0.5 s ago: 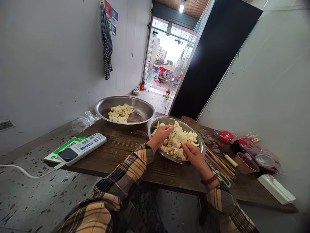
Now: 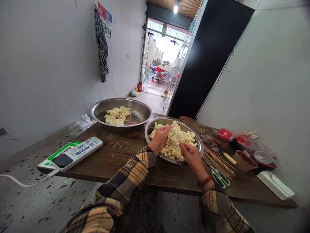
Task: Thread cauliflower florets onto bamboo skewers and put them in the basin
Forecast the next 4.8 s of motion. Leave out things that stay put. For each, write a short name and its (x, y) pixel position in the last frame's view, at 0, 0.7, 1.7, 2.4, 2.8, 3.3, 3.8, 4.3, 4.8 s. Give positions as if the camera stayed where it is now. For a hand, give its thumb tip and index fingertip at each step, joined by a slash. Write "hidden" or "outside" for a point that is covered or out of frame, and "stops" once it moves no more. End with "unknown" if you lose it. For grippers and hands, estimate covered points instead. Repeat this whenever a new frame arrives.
bamboo skewer: (180, 143) (181, 143) (185, 144) (193, 140) (193, 140) hidden hidden hidden (194, 146)
bunch of cauliflower florets: (176, 134) (178, 135) (183, 135) (193, 131) (193, 130) (189, 134) (187, 136) (189, 136) (196, 137)
left hand: (174, 126)/(176, 130) (177, 127)/(177, 133) (180, 128)/(182, 135) (170, 124)/(173, 128) (170, 129)/(171, 131) (170, 130)/(171, 131) (182, 127)/(181, 129) (182, 133)/(179, 136) (192, 138)/(189, 142)
right hand: (180, 144)/(179, 151) (183, 146)/(179, 145) (186, 146)/(181, 149) (191, 141)/(189, 144) (192, 141)/(190, 141) (189, 143)/(188, 149) (187, 146)/(186, 152) (189, 145)/(190, 152) (193, 147)/(192, 149)

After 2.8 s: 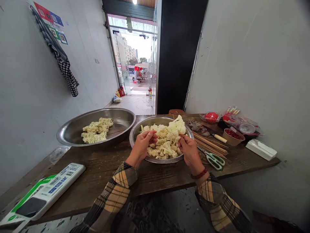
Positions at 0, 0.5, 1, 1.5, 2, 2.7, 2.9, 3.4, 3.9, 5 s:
bamboo skewer: (180, 135) hidden hidden hidden (182, 142) (180, 145) (181, 147) (181, 145) (180, 143) (174, 159)
bunch of cauliflower florets: (178, 126) (175, 131) (172, 134) (174, 134) (182, 132) (180, 135) (180, 136) (182, 135) (182, 134) (173, 140)
left hand: (154, 132)/(156, 133) (154, 132)/(156, 133) (165, 127)/(165, 129) (166, 133)/(164, 137) (177, 135)/(175, 140) (170, 133)/(172, 137) (170, 136)/(174, 137) (179, 138)/(176, 141) (176, 138)/(174, 143) (164, 137)/(166, 140)
right hand: (179, 137)/(178, 137) (177, 141)/(177, 146) (175, 144)/(176, 150) (177, 143)/(180, 149) (181, 143)/(182, 145) (180, 145)/(181, 148) (180, 145)/(182, 149) (182, 144)/(184, 149) (182, 144)/(183, 148) (175, 151)/(170, 153)

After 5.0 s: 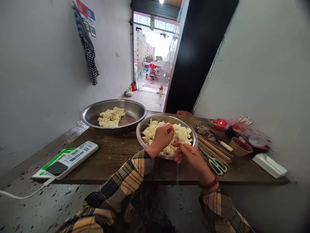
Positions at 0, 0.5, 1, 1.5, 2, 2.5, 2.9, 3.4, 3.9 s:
bamboo skewer: (178, 153) (164, 150) (161, 156) (161, 157) (160, 159) (160, 158) (159, 158) (161, 157) (171, 159)
bunch of cauliflower florets: (180, 135) (177, 138) (174, 140) (174, 139) (171, 140) (171, 140) (171, 140) (172, 140) (176, 139)
green-handled scissors: (214, 163) (214, 163) (217, 167) (224, 172) (189, 160) (185, 157) (183, 156) (185, 157) (208, 162)
left hand: (171, 131)/(173, 134) (174, 133)/(175, 136) (171, 135)/(172, 137) (171, 134)/(172, 137) (170, 134)/(171, 137) (170, 134)/(171, 137) (170, 134)/(171, 138) (170, 135)/(171, 138) (166, 129)/(166, 132)
right hand: (181, 145)/(175, 147) (219, 166)/(215, 162) (220, 173)/(216, 167) (226, 186)/(212, 168) (196, 160)/(177, 161) (190, 156)/(177, 158) (186, 153)/(177, 156) (186, 152)/(178, 155) (206, 161)/(206, 155)

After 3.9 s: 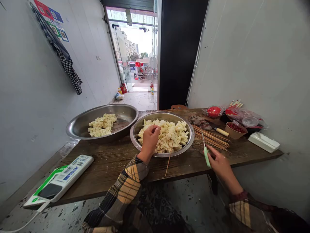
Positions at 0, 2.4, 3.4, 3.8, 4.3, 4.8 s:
bamboo skewer: (170, 157) (179, 144) (177, 146) (178, 143) (175, 141) (176, 141)
bunch of cauliflower florets: (171, 136) (175, 131) (171, 130) stops
left hand: (160, 128)/(160, 131) (121, 202)/(131, 193) (164, 126)/(166, 124) (166, 121)/(166, 120) (165, 120)/(165, 118) (163, 120)/(163, 119)
right hand: (204, 151)/(203, 145) (179, 148)/(173, 146) (179, 158)/(175, 156) (177, 151)/(173, 151) (174, 146)/(171, 149) (174, 148)/(170, 150)

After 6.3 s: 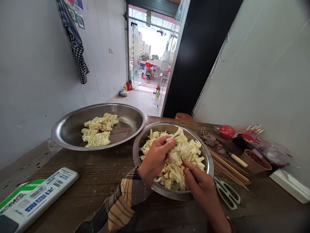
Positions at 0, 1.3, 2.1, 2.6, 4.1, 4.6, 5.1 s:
bamboo skewer: (183, 162) (190, 170) (198, 182) (216, 217) (203, 197) outside outside
bunch of cauliflower florets: (180, 145) (185, 153) (192, 162) (165, 140) hidden hidden hidden
left hand: (178, 140)/(180, 140) (189, 156)/(191, 149) (202, 172)/(202, 162) (186, 154)/(184, 149) (197, 195)/(191, 176) outside outside
right hand: (185, 170)/(180, 163) (195, 181)/(188, 171) (207, 196)/(196, 182) (223, 222)/(212, 211) outside/(209, 221) outside outside

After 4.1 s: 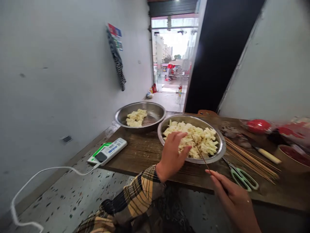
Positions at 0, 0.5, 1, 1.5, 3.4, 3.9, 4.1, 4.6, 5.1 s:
bamboo skewer: (202, 157) (177, 175) (157, 179) (145, 185) hidden hidden hidden hidden hidden
left hand: (193, 148)/(191, 139) (171, 173)/(169, 176) (156, 180)/(160, 191) (141, 193)/(147, 196) unknown
right hand: (211, 179)/(205, 172) (184, 184)/(182, 177) (161, 177)/(160, 177) (145, 176)/(145, 178) (140, 170)/(136, 170) (146, 177)/(142, 175) (194, 171)/(190, 170) (231, 148)/(228, 147) (226, 148)/(227, 150)

